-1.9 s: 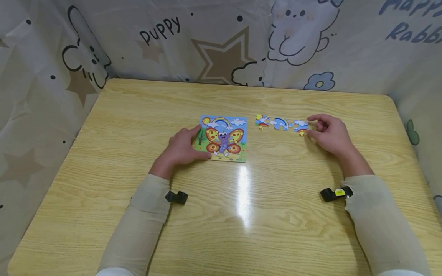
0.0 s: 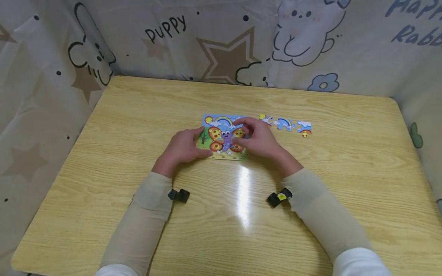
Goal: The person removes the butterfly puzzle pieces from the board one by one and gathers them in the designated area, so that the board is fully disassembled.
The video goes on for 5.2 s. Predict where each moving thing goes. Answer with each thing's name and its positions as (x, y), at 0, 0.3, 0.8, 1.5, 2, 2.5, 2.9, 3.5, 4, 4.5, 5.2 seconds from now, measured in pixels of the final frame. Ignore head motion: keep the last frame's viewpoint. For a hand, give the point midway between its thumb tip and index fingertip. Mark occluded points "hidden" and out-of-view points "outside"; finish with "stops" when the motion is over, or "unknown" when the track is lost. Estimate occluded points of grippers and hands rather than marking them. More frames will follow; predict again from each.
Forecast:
puzzle piece with tree and wing: (210, 134) (210, 134) (210, 134) (211, 135) (211, 135) (211, 134) (211, 135) (211, 133) (221, 133) (234, 134) (250, 137)
right hand: (232, 133) (225, 134) (217, 134) (216, 137) (216, 137) (218, 136) (216, 136) (215, 136) (223, 135) (235, 136) (251, 139)

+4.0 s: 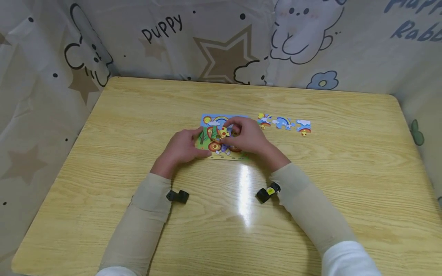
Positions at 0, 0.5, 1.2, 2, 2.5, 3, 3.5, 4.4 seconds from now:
puzzle piece with tree and wing: (219, 133) (233, 134) (249, 136) (262, 137) stops
right hand: (222, 135) (234, 136) (250, 138) (263, 138) (265, 138) (251, 137) (235, 137) (224, 137)

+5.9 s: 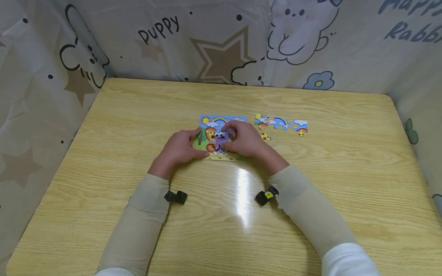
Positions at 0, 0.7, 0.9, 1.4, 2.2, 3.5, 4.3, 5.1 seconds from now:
puzzle piece with purple butterfly face: (222, 138) (230, 141) (236, 140) (250, 141) (270, 141) (280, 140) hidden (281, 141)
right hand: (221, 139) (232, 141) (238, 140) (252, 143) (272, 142) (281, 142) (249, 142) (233, 140)

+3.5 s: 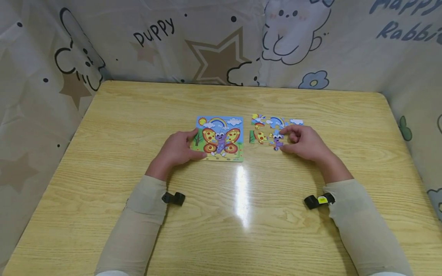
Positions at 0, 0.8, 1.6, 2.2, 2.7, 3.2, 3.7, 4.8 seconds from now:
right hand: (277, 141) (246, 142) (230, 140) stops

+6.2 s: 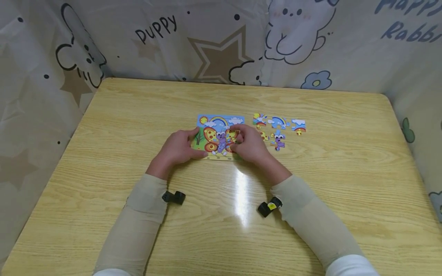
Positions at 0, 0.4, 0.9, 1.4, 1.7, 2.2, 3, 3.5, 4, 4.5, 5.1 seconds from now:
puzzle piece with spotted yellow wing: (233, 136) (233, 135) (234, 135) (233, 135) (231, 134) (229, 133) (229, 132) (229, 132) (228, 131) (225, 132) (224, 132)

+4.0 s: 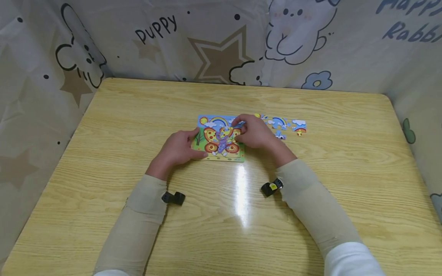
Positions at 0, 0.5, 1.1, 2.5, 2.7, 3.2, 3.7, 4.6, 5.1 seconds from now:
puzzle piece with spotted yellow wing: (229, 132) (225, 132) (224, 132) (262, 130) (272, 130) (293, 134) (299, 138) stops
right hand: (232, 132) (227, 132) (224, 134) (264, 133) (273, 134) (291, 136) (300, 142) (301, 144) (292, 142)

